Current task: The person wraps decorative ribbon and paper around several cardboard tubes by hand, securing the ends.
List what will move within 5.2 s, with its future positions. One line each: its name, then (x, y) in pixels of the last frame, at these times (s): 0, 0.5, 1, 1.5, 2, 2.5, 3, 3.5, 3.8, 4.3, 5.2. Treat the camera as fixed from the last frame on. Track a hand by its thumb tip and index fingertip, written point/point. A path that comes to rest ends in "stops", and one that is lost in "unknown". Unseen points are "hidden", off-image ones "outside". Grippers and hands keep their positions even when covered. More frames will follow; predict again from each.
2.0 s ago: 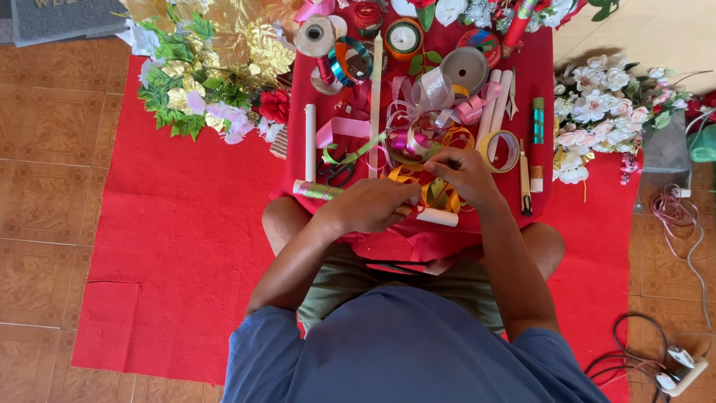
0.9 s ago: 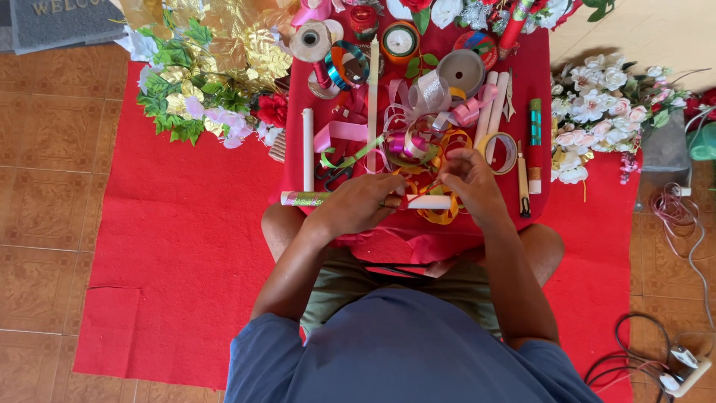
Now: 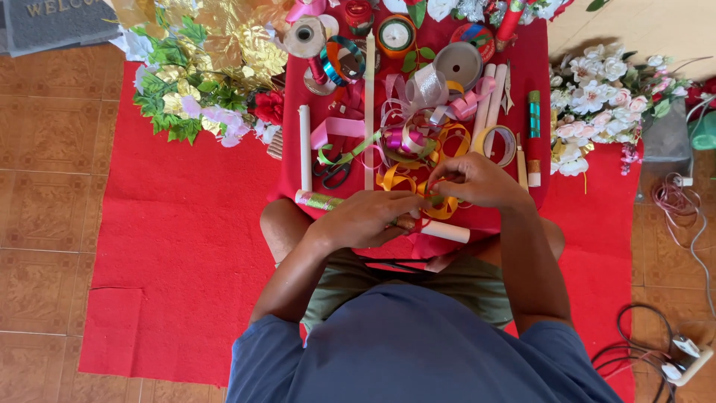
white tube with shiny green wrap: (383, 216) (375, 201) (372, 185) (391, 189) (392, 190) (391, 190) (385, 197) (371, 206) (367, 200) (365, 199) (375, 196)
thin red ribbon: (423, 219) (418, 193) (410, 175) (418, 179) (416, 180) (413, 177) (409, 185) (410, 198) (417, 187) stops
left hand: (402, 236)/(416, 219) (398, 214)/(409, 195) (398, 189)/(403, 170) (412, 192)/(413, 165) (415, 194)/(414, 168) (416, 192)/(409, 168) (417, 193)/(413, 174) (411, 211)/(412, 194) (406, 205)/(404, 190) (404, 202)/(402, 186) (413, 201)/(415, 185)
right hand: (434, 190)/(429, 189) (428, 187)/(425, 183) (417, 190)/(411, 181) (428, 189)/(422, 189) (424, 186)/(423, 178) (423, 181)/(421, 172) (417, 190)/(410, 187) (449, 165)/(442, 167) (453, 184)/(456, 177) (446, 193)/(447, 184) (434, 199)/(438, 177)

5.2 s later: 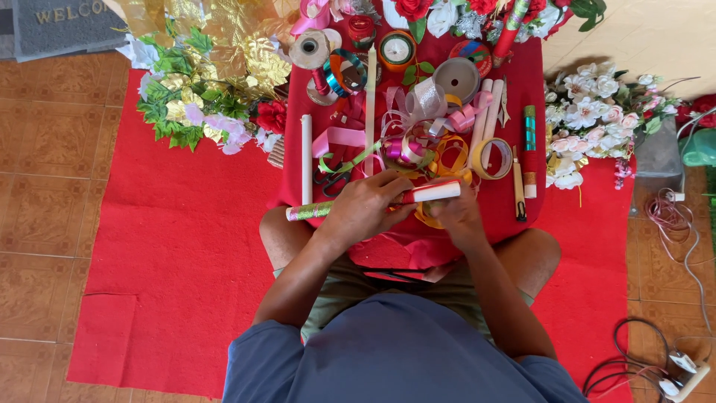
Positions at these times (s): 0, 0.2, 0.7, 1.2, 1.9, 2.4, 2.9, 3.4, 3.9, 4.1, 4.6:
white tube with shiny green wrap: (374, 201) (374, 200) (380, 209) (381, 216) (369, 188) (382, 201) (375, 221) (363, 195) (370, 190) stops
thin red ribbon: (414, 194) (409, 193) (411, 202) (420, 214) (405, 173) (417, 191) (417, 220) (405, 188) (406, 179) stops
left hand: (411, 206)/(413, 191) (411, 206)/(413, 187) (412, 221)/(412, 193) (405, 230)/(417, 207) (397, 188)/(396, 170) (410, 206)/(410, 187) (402, 235)/(409, 217) (392, 200)/(397, 186) (396, 190)/(409, 163) (396, 189)/(408, 171) (401, 192)/(408, 166)
right hand: (431, 206)/(435, 185) (411, 217)/(404, 207) (421, 206)/(422, 224) (424, 188)/(424, 192) (415, 189)/(410, 184) (429, 195)/(422, 191) (421, 197)/(421, 198) (413, 194)/(413, 195) (415, 190)/(409, 185) stops

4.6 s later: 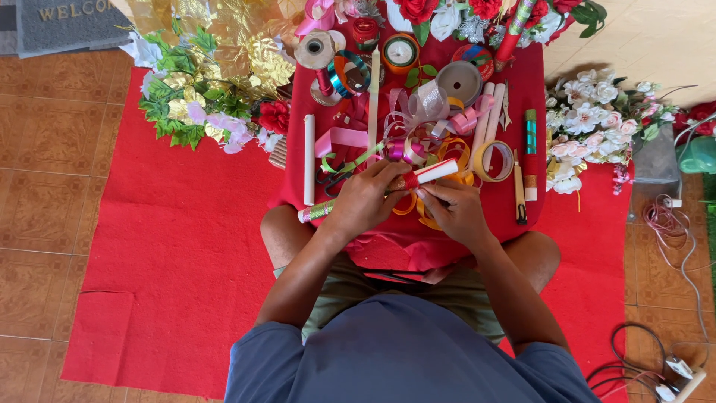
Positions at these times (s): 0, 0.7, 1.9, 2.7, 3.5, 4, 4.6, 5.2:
white tube with shiny green wrap: (378, 191) (386, 219) (374, 192) (393, 213) (367, 198) (372, 198) stops
thin red ribbon: (412, 180) (420, 222) (410, 182) (421, 213) (410, 193) (414, 187) stops
left hand: (405, 193)/(412, 168) (412, 233)/(420, 215) (402, 193)/(414, 171) (415, 228)/(422, 206) (394, 204)/(409, 190) (397, 200)/(418, 183) (398, 191)/(412, 172) (403, 197)/(415, 171)
right hand: (421, 191)/(414, 185) (426, 204)/(424, 206) (424, 198)/(420, 191) (429, 200)/(428, 204) (419, 197)/(418, 193) stops

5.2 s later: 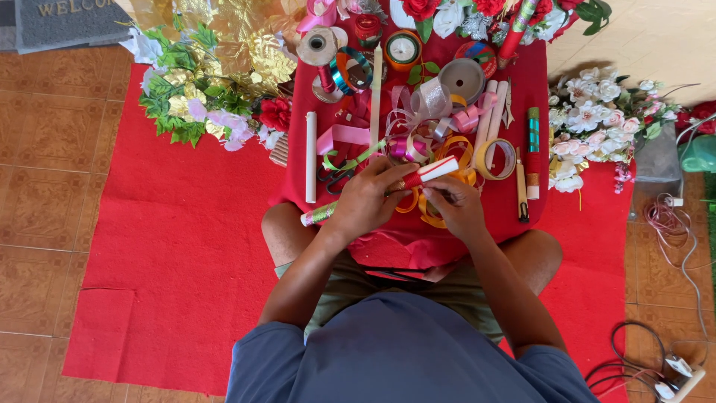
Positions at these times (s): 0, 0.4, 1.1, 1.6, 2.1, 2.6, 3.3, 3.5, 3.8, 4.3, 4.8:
white tube with shiny green wrap: (379, 191) (386, 198) (374, 214) (368, 204) (371, 198) (382, 199) (386, 197) (386, 200) (383, 212) (368, 202) (369, 195)
thin red ribbon: (413, 180) (417, 188) (417, 213) (410, 199) (410, 188) (414, 186) (414, 184) (414, 186) (420, 212) (408, 202) (407, 193)
left hand: (405, 193)/(417, 167) (411, 201)/(422, 174) (400, 226)/(416, 204) (396, 210)/(415, 188) (400, 199)/(413, 175) (410, 200)/(419, 174) (417, 195)/(417, 172) (417, 197)/(419, 173) (417, 227)/(426, 207) (401, 213)/(407, 196) (400, 201)/(413, 184)
right hand: (427, 190)/(425, 187) (435, 194)/(430, 187) (427, 198)/(427, 195) (418, 202)/(419, 200) (424, 201)/(420, 196) (427, 193)/(425, 189) (425, 193)/(425, 190) (432, 194)/(429, 189) (427, 199)/(426, 197) (426, 195)/(424, 194) (417, 199)/(415, 198)

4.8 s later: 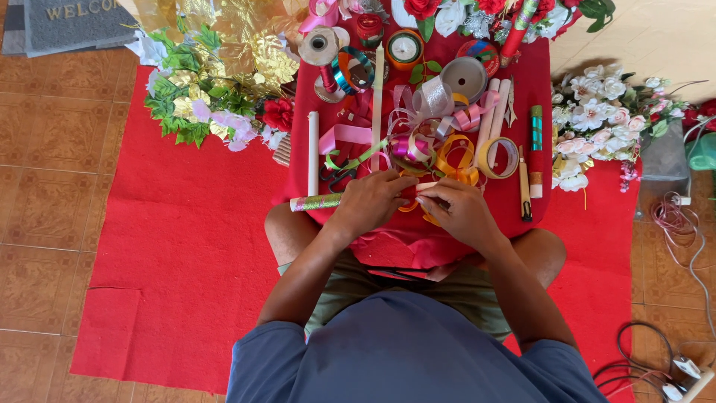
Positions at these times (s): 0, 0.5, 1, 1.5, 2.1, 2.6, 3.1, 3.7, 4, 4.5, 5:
white tube with shiny green wrap: (371, 194) (379, 192) (384, 203) (369, 210) (368, 194) (385, 197) (388, 202) (377, 214) (369, 203) (374, 193) (389, 192)
thin red ribbon: (409, 191) (413, 180) (418, 197) (413, 214) (410, 187) (417, 182) (418, 194) (421, 217) (409, 198) (409, 174) (415, 178)
left hand: (403, 200)/(415, 183) (412, 192)/(416, 166) (418, 210)/(422, 188) (403, 224)/(412, 208) (405, 197)/(419, 176) (415, 191)/(425, 169) (417, 206)/(428, 180) (412, 230)/(423, 211) (404, 208)/(411, 189) (406, 186)/(405, 165) (415, 187)/(414, 169)
right hand: (419, 198)/(418, 196) (426, 195)/(421, 191) (433, 196)/(429, 194) (427, 192)/(425, 191) (423, 197)/(420, 193) (432, 190)/(427, 188) (433, 193)/(430, 193) (430, 196)/(430, 193) (420, 193)/(421, 191) (423, 183)/(421, 179) (431, 179)/(431, 178)

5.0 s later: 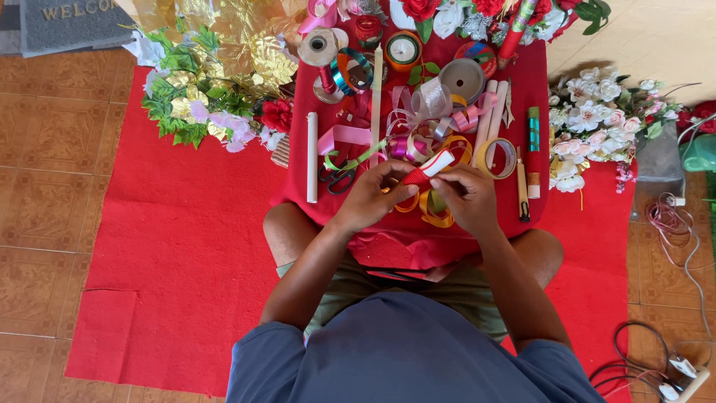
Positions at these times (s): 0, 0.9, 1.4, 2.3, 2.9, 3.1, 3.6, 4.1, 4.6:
white tube with shiny green wrap: (390, 193) (400, 213) (380, 212) (403, 211) (406, 219) (402, 218) (392, 215) (388, 216) (390, 224)
thin red ribbon: (416, 178) (426, 213) (421, 208) (422, 182) (420, 193) (417, 194) (412, 195) (415, 204) (423, 213)
left hand: (416, 187)/(416, 170) (423, 226)/(432, 208) (416, 219)/(421, 201) (431, 194)/(429, 172) (420, 183)/(426, 180) (420, 186)/(423, 181) (420, 200)/(419, 189) (429, 214)/(426, 196) (434, 224)/(425, 202)
right hand: (432, 179)/(432, 178) (440, 200)/(440, 199) (433, 194)/(432, 193) (431, 181)/(434, 178) (426, 189)/(427, 187) (425, 190)/(427, 188) (439, 185)/(437, 174) (447, 202)/(444, 201) (427, 192)/(422, 188)

